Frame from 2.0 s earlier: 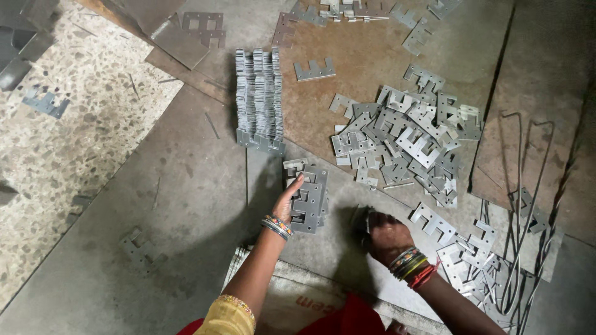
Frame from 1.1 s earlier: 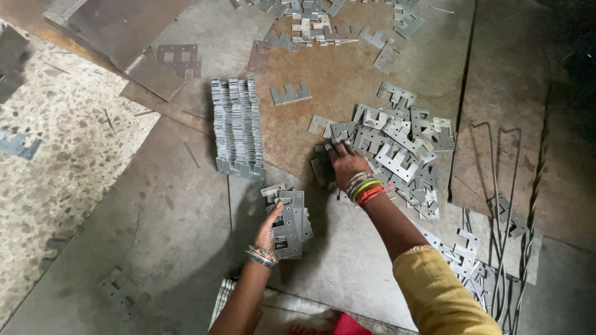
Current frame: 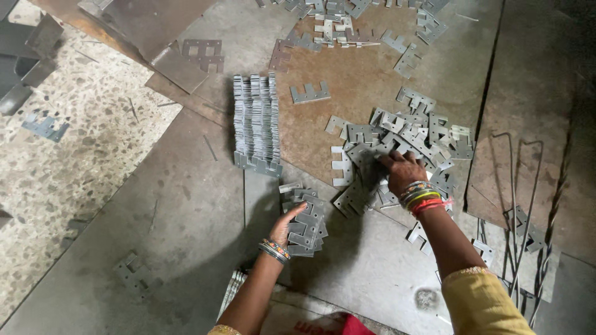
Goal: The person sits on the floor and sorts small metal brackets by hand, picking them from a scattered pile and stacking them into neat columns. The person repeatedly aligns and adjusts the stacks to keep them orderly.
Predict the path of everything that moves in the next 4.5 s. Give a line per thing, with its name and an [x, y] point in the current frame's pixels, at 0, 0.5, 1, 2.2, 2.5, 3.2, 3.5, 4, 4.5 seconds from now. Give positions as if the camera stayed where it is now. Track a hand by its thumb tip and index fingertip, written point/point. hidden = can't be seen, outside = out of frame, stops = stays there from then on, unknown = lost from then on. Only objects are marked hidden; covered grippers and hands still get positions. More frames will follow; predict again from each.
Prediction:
E-shaped metal bracket: hidden [376, 202] [354, 212] [343, 225] [321, 242] [314, 218] [314, 212] hidden hidden
left hand: [301, 205]/[308, 206] [305, 210]/[310, 209] [302, 208]/[307, 206] [274, 192]/[298, 190] [287, 195]/[302, 196] [299, 211]/[309, 212] [298, 210]/[306, 207] [294, 206]/[302, 203] [283, 201]/[302, 203]
right hand: [394, 172]/[382, 157] [397, 185]/[388, 176] [367, 189]/[362, 177] [351, 225]/[348, 215] [329, 239]/[328, 228] [357, 180]/[365, 163] [363, 179]/[367, 171] [362, 191]/[374, 178] [356, 195]/[354, 181]

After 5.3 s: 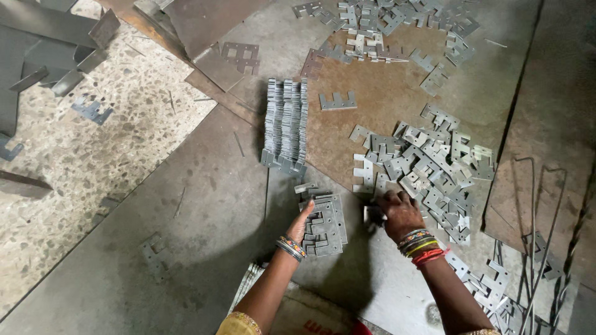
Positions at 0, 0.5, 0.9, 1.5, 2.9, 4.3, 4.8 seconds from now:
bunch of E-shaped metal brackets: [324, 223] [338, 223] [389, 244] [362, 231] [380, 239] [282, 188] [287, 183]
left hand: [311, 202]/[324, 205] [345, 213]/[346, 205] [368, 259]/[379, 228] [368, 208]/[348, 213] [373, 229]/[365, 208] [246, 158]/[247, 153] [259, 150]/[252, 150]
right hand: [384, 217]/[376, 203] [364, 228]/[365, 201] [376, 261]/[413, 230] [381, 253]/[392, 224] [386, 259]/[404, 225] [292, 204]/[311, 176] [314, 194]/[329, 156]

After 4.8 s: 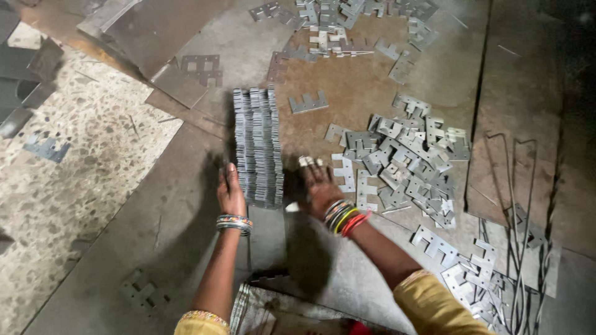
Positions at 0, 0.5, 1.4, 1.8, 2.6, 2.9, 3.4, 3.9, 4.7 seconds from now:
bent E-shaped metal bracket: [344, 174] [344, 174] [344, 183] [348, 192] [383, 220] [385, 223] [392, 226] [390, 222] [384, 222]
E-shaped metal bracket: hidden hidden hidden hidden [428, 143] [432, 150] [445, 216] [425, 222] [404, 231]
left hand: [230, 164]/[223, 163] [367, 209]/[352, 200] [352, 195]/[332, 181] [359, 203]/[338, 190] [380, 221]/[375, 226] [384, 225]/[379, 227] [395, 225]/[393, 224] [390, 222]/[383, 217] [387, 224]/[384, 222]
right hand: [295, 199]/[304, 159] [442, 161]/[442, 147] [454, 189]/[449, 177] [459, 241]/[464, 224] [420, 163]/[428, 155] [434, 165]/[433, 160] [451, 242]/[451, 234] [427, 250]/[429, 240] [414, 251]/[415, 243]

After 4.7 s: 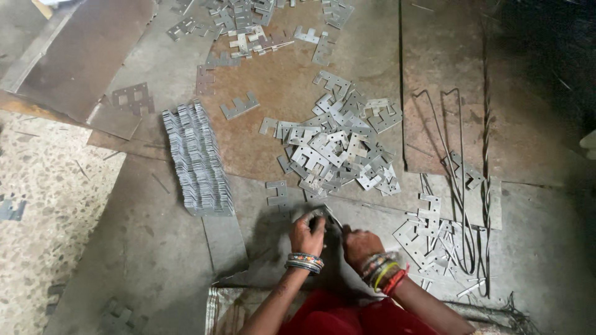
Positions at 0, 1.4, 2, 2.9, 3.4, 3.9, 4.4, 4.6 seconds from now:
small bunch of E-shaped metal brackets: hidden hidden hidden hidden [301, 230] [295, 228] [284, 233] [285, 235]
E-shaped metal bracket: [336, 221] [347, 202] [362, 213] [320, 232] hidden hidden hidden hidden
left hand: [322, 218]/[320, 216] [322, 218]/[321, 222] [310, 217]/[304, 220] [286, 202]/[309, 203] [293, 213]/[287, 210] [294, 214]/[291, 210] [284, 220]/[282, 215] [285, 220]/[281, 216]
right hand: [347, 239]/[348, 231] [351, 228]/[356, 224] [372, 228]/[373, 220] [340, 248]/[337, 223] [333, 161]/[329, 152] [326, 182]/[319, 163] [320, 170]/[316, 162] [324, 185]/[318, 177]

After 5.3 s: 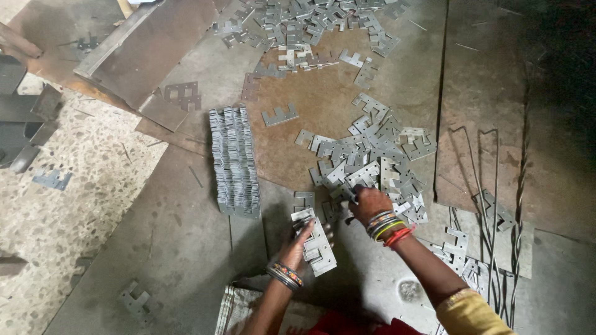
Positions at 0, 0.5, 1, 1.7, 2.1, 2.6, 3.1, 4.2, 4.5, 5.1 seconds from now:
small bunch of E-shaped metal brackets: [315, 244] [315, 255] [312, 253] [314, 245] [317, 246] [316, 239] [323, 242] [321, 225] [321, 224] [322, 231]
E-shaped metal bracket: hidden hidden hidden hidden hidden hidden hidden [384, 181] [390, 182] [374, 238]
E-shaped metal bracket: hidden hidden [364, 208] [316, 246] hidden hidden hidden hidden hidden hidden
left hand: [307, 225]/[314, 225] [314, 237]/[315, 233] [311, 232]/[315, 233] [294, 216]/[321, 228] [296, 217]/[326, 226] [292, 216]/[322, 221] [298, 221]/[323, 230] [288, 215]/[325, 225] [298, 216]/[322, 222] [321, 227]/[319, 226]
right hand: [350, 207]/[361, 197] [354, 216]/[364, 189] [372, 211]/[370, 197] [368, 224]/[356, 208] [372, 211]/[364, 194] [376, 218]/[370, 199] [375, 182]/[362, 169] [375, 195]/[388, 176] [390, 196]/[395, 181] [343, 256]/[348, 244]

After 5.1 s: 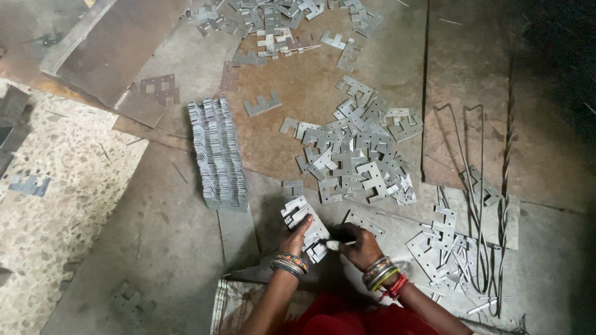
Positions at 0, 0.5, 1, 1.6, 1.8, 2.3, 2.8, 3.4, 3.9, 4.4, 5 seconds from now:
small bunch of E-shaped metal brackets: [306, 228] [314, 250] [312, 246] [328, 246] stops
bent E-shaped metal bracket: [310, 226] [337, 227] [344, 214] [330, 221] [332, 223] [341, 222] [339, 226] [339, 227] [340, 229] [344, 233] [343, 228]
E-shaped metal bracket: [364, 226] hidden hidden [380, 219] [382, 219] [382, 226] [381, 249] [370, 223] [374, 233] [358, 246] [382, 243]
left hand: [311, 219]/[309, 218] [318, 225]/[313, 224] [312, 220]/[279, 209] [323, 216]/[317, 221] [329, 218]/[323, 227] [335, 215]/[331, 222] [338, 221]/[328, 225] [342, 224]/[334, 221] [343, 235]/[338, 226] [346, 241]/[341, 245] [346, 240]/[344, 242]
right hand: [334, 246]/[339, 234] [357, 228]/[348, 219] [362, 217]/[359, 210] [372, 236]/[378, 215] [374, 238]/[378, 215] [367, 243]/[381, 222] [380, 262]/[386, 252] [372, 246]/[381, 243] [370, 252]/[375, 238] [366, 263]/[366, 253] [375, 259]/[377, 242]

